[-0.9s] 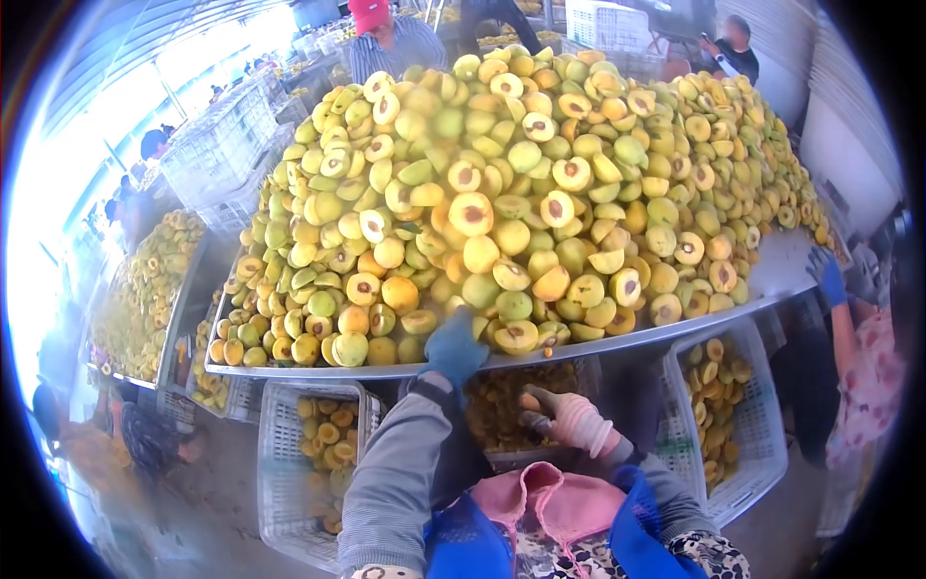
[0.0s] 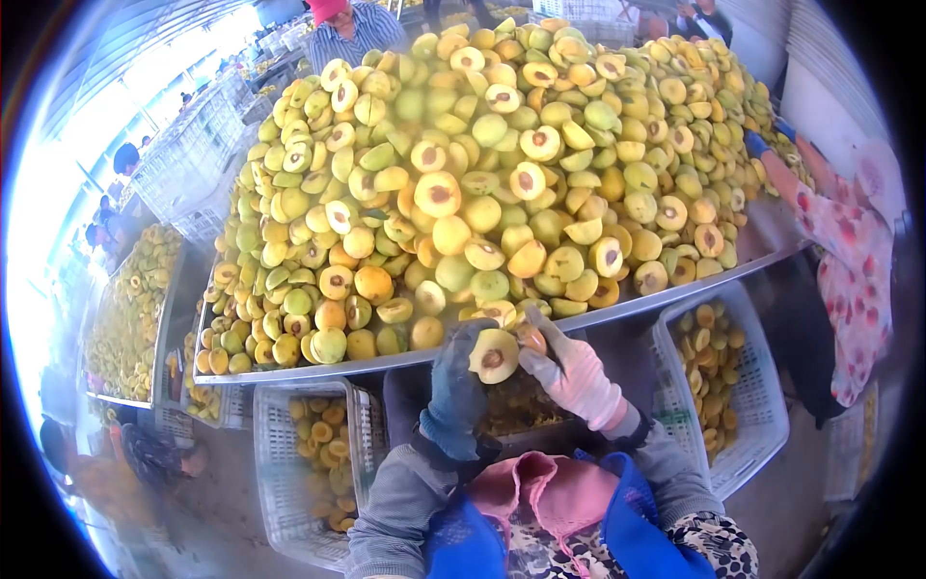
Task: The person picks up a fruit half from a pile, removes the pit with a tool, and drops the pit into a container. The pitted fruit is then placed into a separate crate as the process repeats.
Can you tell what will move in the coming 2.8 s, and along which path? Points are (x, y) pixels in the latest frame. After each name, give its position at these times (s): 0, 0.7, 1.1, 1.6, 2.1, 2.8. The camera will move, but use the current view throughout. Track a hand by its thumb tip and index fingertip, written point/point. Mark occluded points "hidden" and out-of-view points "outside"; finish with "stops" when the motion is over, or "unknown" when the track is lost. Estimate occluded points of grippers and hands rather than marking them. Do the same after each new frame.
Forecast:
small pitting tool: (530, 340) (526, 368) (522, 381) (520, 372) (519, 381) (517, 381)
left hand: (502, 349)/(490, 322) (524, 347)/(495, 319) (510, 357)/(488, 329) (492, 348)/(481, 327) (511, 355)/(485, 331) (516, 359)/(490, 328)
right hand: (523, 360)/(530, 313) (523, 383)/(526, 366) (513, 394)/(509, 382) (512, 385)/(513, 368) (511, 394)/(505, 380) (506, 397)/(511, 378)

